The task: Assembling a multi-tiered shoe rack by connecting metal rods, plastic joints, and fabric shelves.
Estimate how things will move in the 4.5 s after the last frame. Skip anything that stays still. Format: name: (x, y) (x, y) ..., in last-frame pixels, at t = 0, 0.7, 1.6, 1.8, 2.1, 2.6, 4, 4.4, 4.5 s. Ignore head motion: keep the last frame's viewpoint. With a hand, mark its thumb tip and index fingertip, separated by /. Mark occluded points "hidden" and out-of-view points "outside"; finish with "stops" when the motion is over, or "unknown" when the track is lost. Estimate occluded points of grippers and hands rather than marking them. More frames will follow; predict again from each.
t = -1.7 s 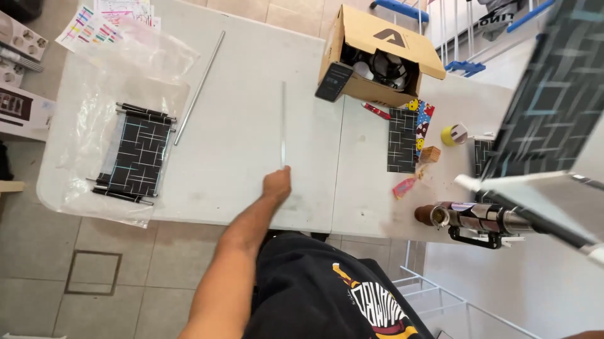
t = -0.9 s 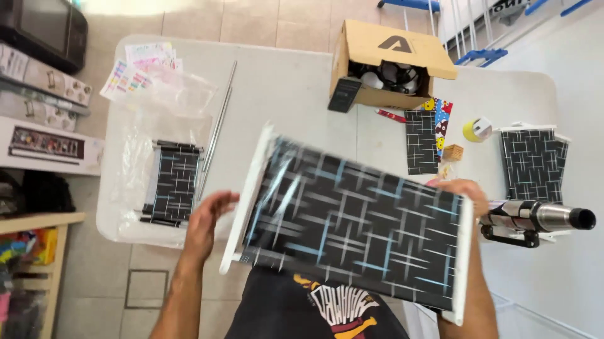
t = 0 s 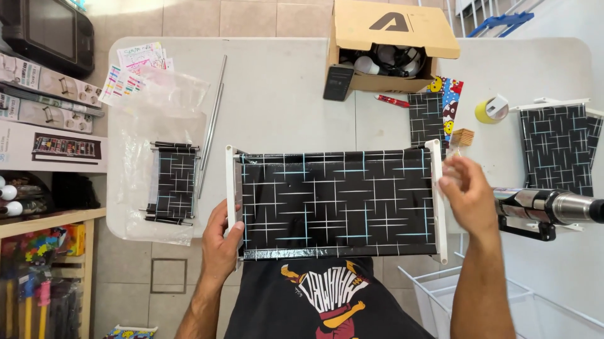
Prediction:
left hand: (239, 223)/(240, 203) (246, 215)/(245, 199) stops
right hand: (445, 176)/(451, 154) (415, 202)/(449, 179) stops

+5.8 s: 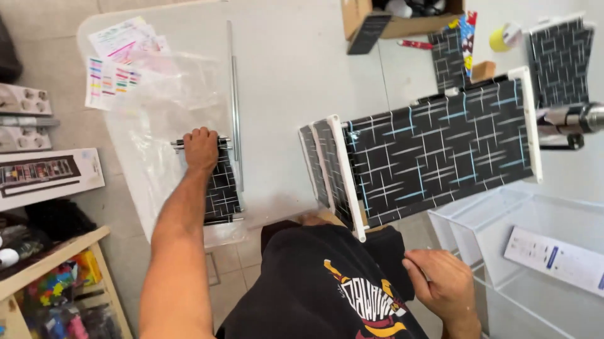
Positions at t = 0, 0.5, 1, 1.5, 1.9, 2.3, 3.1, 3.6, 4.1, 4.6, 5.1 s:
black fabric side panel with rods: (219, 184) (218, 177) (239, 205) (245, 245) (290, 219) (403, 204) (386, 195) (377, 191) (373, 195) (373, 182) (369, 187)
left hand: (209, 142)/(213, 140) (214, 135)/(214, 135) (220, 207)/(237, 174) (201, 241)/(210, 196) (228, 152)/(247, 106) (366, 105)/(406, 85) (349, 102)/(379, 85) (350, 102)/(375, 93) (354, 103)/(382, 89) (357, 105)/(380, 93) (356, 109)/(374, 97)
right hand: (407, 262)/(407, 259) (417, 277)/(417, 272) (380, 276)/(375, 257) (305, 240)/(281, 206) (328, 263)/(376, 229) (405, 252)/(465, 272) (388, 244)/(436, 264) (375, 241)/(419, 260) (370, 248)/(403, 279) (368, 243)/(389, 256) (368, 243)/(382, 259)

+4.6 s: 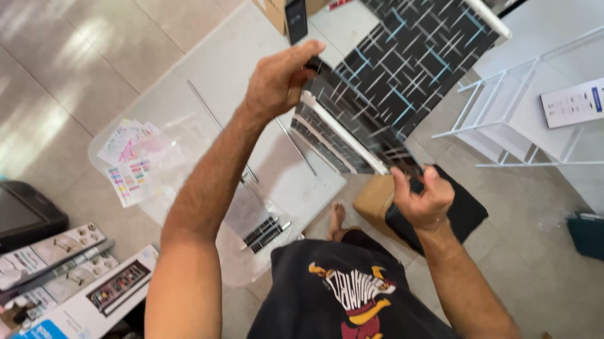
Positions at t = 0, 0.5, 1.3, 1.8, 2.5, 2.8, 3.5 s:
black fabric side panel with rods: (361, 118) (361, 123) (364, 129) (368, 130) (379, 101) stops
left hand: (312, 68)/(319, 47) (312, 71)/(317, 53) (317, 63)/(328, 38) (313, 61)/(328, 63) (322, 214)/(324, 210) (336, 197)/(332, 194) (279, 237)/(279, 232)
right hand: (393, 171)/(417, 171) (393, 172)/(414, 177) (441, 169)/(423, 159) (442, 177)/(422, 162) (476, 151)/(469, 150) (540, 54)/(533, 62) (433, 167)/(432, 165)

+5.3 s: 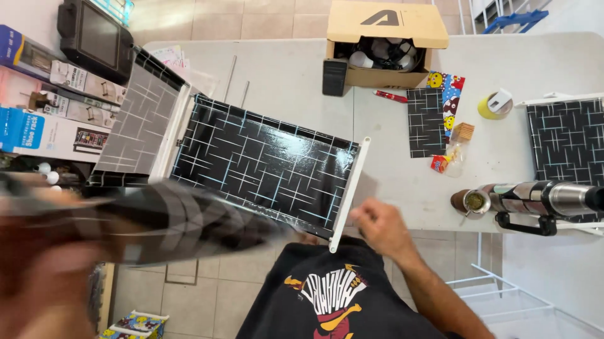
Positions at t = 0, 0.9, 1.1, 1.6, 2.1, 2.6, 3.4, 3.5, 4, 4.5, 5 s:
black fabric side panel with rods: hidden (370, 253) (382, 264) (394, 241) (362, 179) (358, 180) (367, 185) (367, 187) (366, 188) (373, 192) (390, 193)
right hand: (347, 219)/(349, 221) (399, 223)/(380, 214) (405, 223)/(405, 226) (430, 216)/(404, 153) (372, 126)/(382, 87) (373, 127)/(385, 98) (375, 124)/(391, 115) (376, 122)/(394, 115) (374, 125)/(395, 111) (381, 125)/(393, 110) (392, 123)/(385, 116)

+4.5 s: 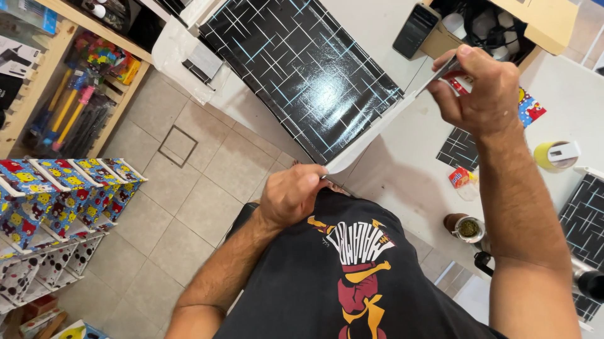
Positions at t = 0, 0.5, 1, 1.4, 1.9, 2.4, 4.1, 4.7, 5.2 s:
black fabric side panel with rods: (170, 8) (170, 8) (170, 8) (170, 8) (170, 8) (170, 8) (170, 8) (170, 8) outside
black fabric side panel with rods: (382, 127) (401, 126) (419, 128) (409, 133) (445, 149) (507, 136) (507, 136) (507, 136) hidden
black fabric shelf with white ends: (585, 231) (585, 231) (585, 231) (585, 231) (585, 231) (585, 231) hidden outside (386, 9)
left hand: (321, 180)/(309, 172) (320, 185)/(304, 182) (325, 183)/(315, 181) (329, 183)/(318, 184) (321, 187)/(298, 180) (300, 188)/(302, 184) (348, 190)/(357, 178) outside outside
right hand: (434, 74)/(459, 54) (448, 70)/(446, 57) (444, 67)/(448, 52) (448, 66)/(446, 52) (470, 85)/(480, 61) (396, 254)/(397, 259) unknown

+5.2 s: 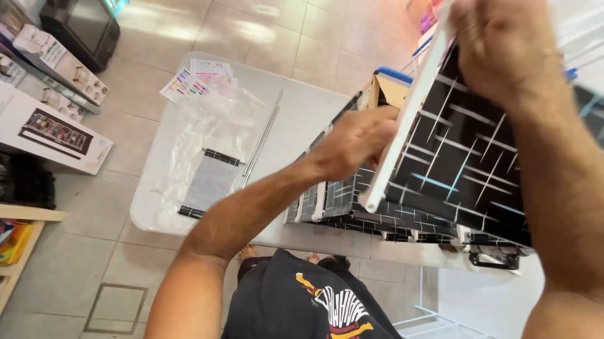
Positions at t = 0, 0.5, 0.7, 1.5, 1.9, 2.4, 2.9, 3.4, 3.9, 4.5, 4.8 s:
black fabric side panel with rods: (363, 174) (350, 164) (351, 165) (347, 170) (328, 136) (340, 158) (351, 168) (337, 161) (337, 153) stops
black fabric shelf with white ends: (472, 155) (450, 180) (443, 174) (428, 177) (400, 143) (400, 143) (400, 143) (400, 143) (404, 145) (398, 144) (396, 143)
left hand: (393, 125)/(383, 145) (351, 97)/(361, 90) (356, 94)/(367, 93) (357, 96)/(369, 96) (320, 159)/(327, 165) (329, 105)/(341, 95) (340, 122)/(352, 123) (329, 119)/(337, 109) (343, 218)/(345, 208) (344, 215)/(338, 214) (344, 214)/(342, 212)
right hand: outside/(465, 8) (375, 76)/(374, 80) (370, 77)/(370, 86) (370, 84)/(373, 98) (344, 210)/(346, 179) (317, 269)/(347, 274) (328, 225)/(336, 245) (320, 279)/(321, 268) (345, 226)/(342, 193) (338, 219)/(344, 201) (341, 227)/(331, 193)

